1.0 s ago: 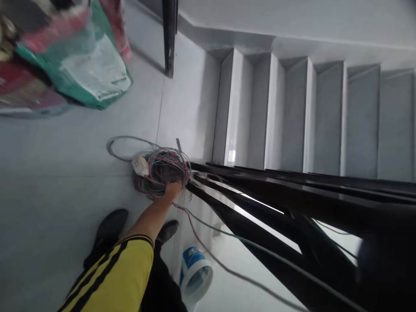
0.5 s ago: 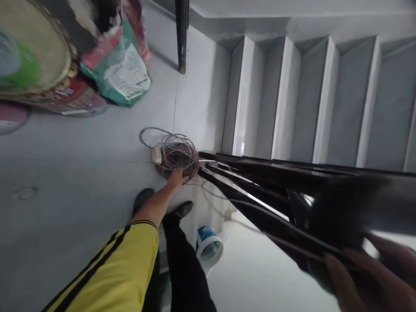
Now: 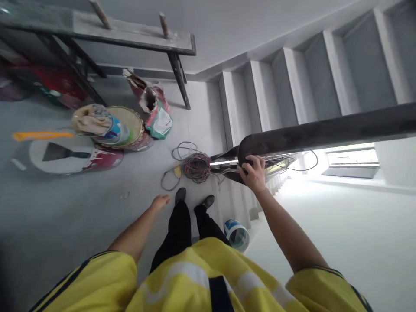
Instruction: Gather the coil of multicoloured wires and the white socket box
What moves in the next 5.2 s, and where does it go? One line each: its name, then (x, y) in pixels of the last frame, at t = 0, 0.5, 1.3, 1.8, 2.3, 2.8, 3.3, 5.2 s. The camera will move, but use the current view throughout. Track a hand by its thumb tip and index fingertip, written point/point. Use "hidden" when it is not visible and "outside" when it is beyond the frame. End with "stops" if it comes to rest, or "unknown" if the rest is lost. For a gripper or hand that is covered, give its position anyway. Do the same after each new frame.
white and yellow socket box: (177, 172) (177, 172) (177, 172) (177, 172) (177, 172) (177, 175) (185, 172) (210, 167)
left hand: (171, 197)/(172, 199) (137, 233)/(140, 234) (155, 209)/(156, 209) (173, 191)/(177, 193) (162, 177)/(168, 177) (191, 170)/(192, 168) (195, 169)/(195, 170) (200, 175)/(197, 176)
right hand: (240, 167)/(243, 167) (239, 164)/(239, 165) (208, 190)/(207, 188) (183, 144)/(188, 142) (173, 183)/(169, 179) (200, 169)/(201, 170) (205, 173)/(205, 175) (198, 165)/(204, 165)

